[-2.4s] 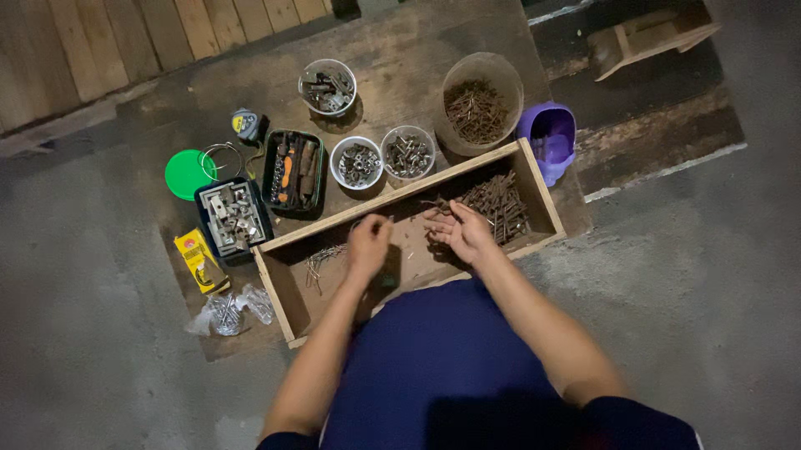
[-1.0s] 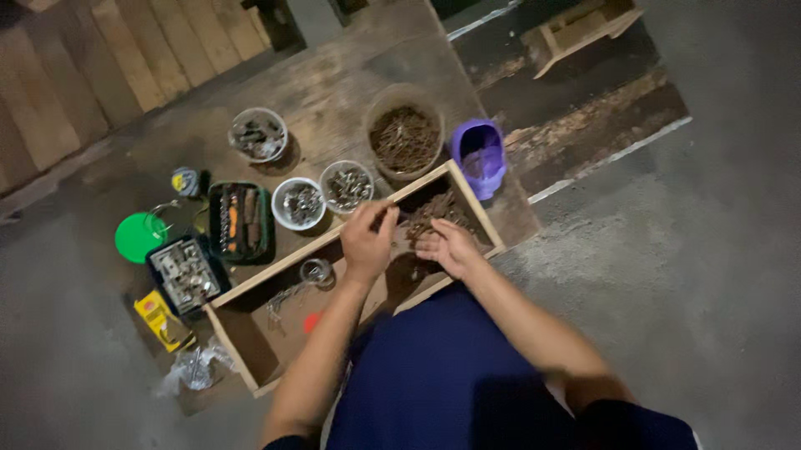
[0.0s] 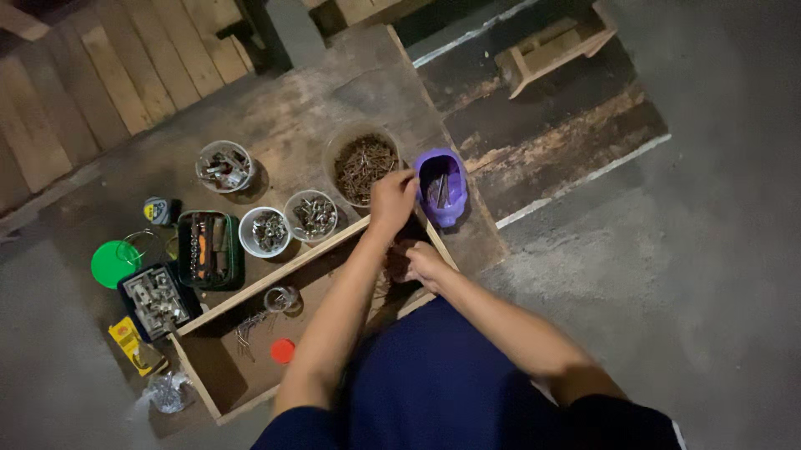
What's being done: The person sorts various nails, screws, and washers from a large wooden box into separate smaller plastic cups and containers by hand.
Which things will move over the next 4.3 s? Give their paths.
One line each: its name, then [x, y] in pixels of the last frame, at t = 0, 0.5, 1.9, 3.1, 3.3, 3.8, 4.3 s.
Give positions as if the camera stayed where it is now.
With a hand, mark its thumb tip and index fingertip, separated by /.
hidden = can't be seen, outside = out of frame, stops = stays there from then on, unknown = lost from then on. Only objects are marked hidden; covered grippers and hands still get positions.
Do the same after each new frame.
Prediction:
handful of rusty nails: [398, 256] [380, 245] [383, 252] [369, 238] [371, 234] [383, 240] [391, 235]
left hand: [415, 179]/[413, 169] [360, 257]/[364, 241] [382, 256]/[384, 244] [344, 226]/[355, 225] [341, 218]/[361, 218] [371, 231]/[377, 233] [361, 222]/[365, 222]
right hand: [403, 251]/[396, 251] [394, 233]/[382, 241] [392, 249]/[389, 253] [391, 226]/[385, 235] [393, 226]/[388, 235] [390, 233]/[388, 246] [400, 228]/[395, 238]

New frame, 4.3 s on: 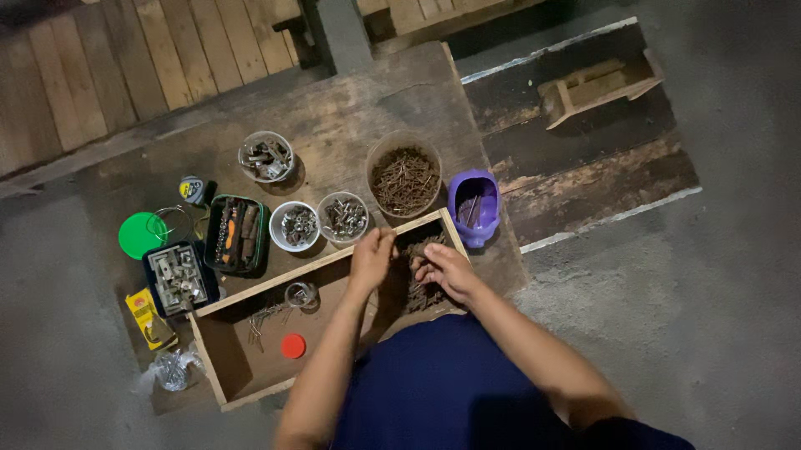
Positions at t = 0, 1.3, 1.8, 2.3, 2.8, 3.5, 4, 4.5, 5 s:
handful of rusty nails: [418, 254] [425, 238] [421, 238] [399, 256] [392, 270] [392, 291] [391, 294] hidden hidden
left hand: [390, 237]/[394, 237] [402, 228]/[402, 227] [399, 215]/[399, 217] [390, 246]/[399, 248] [370, 259]/[380, 257] [290, 300]/[287, 294] [352, 292]/[351, 291] [336, 322]/[333, 319] [323, 329]/[319, 324]
right hand: [428, 248]/[422, 257] [435, 230]/[424, 233] [431, 233]/[425, 241] [407, 254]/[405, 256] [407, 268]/[403, 267] [389, 288]/[395, 277] [389, 291]/[399, 287] [367, 281]/[372, 277] [374, 310]/[380, 302]

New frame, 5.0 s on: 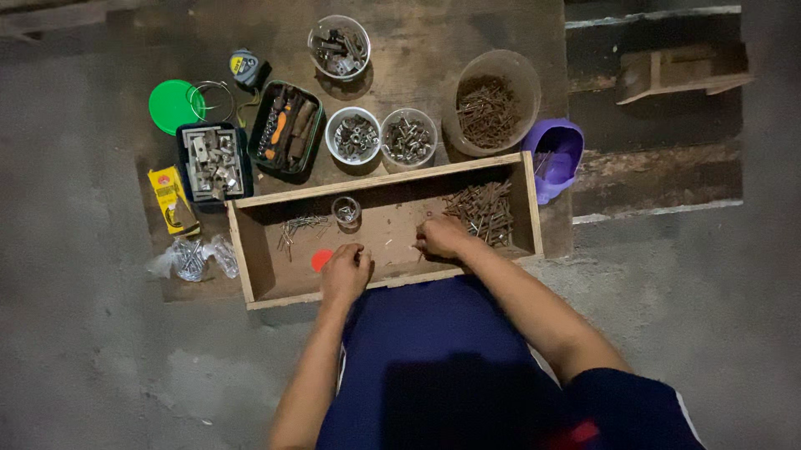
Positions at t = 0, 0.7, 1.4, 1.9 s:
handful of rusty nails: hidden hidden [431, 233] [459, 206]
left hand: [365, 253]/[359, 248] [386, 262]/[382, 264] [389, 257]/[387, 256] [418, 247]/[411, 246]
right hand: [416, 246]/[421, 240] [422, 252]/[424, 245] [434, 232]/[432, 232] [472, 203]/[468, 206]

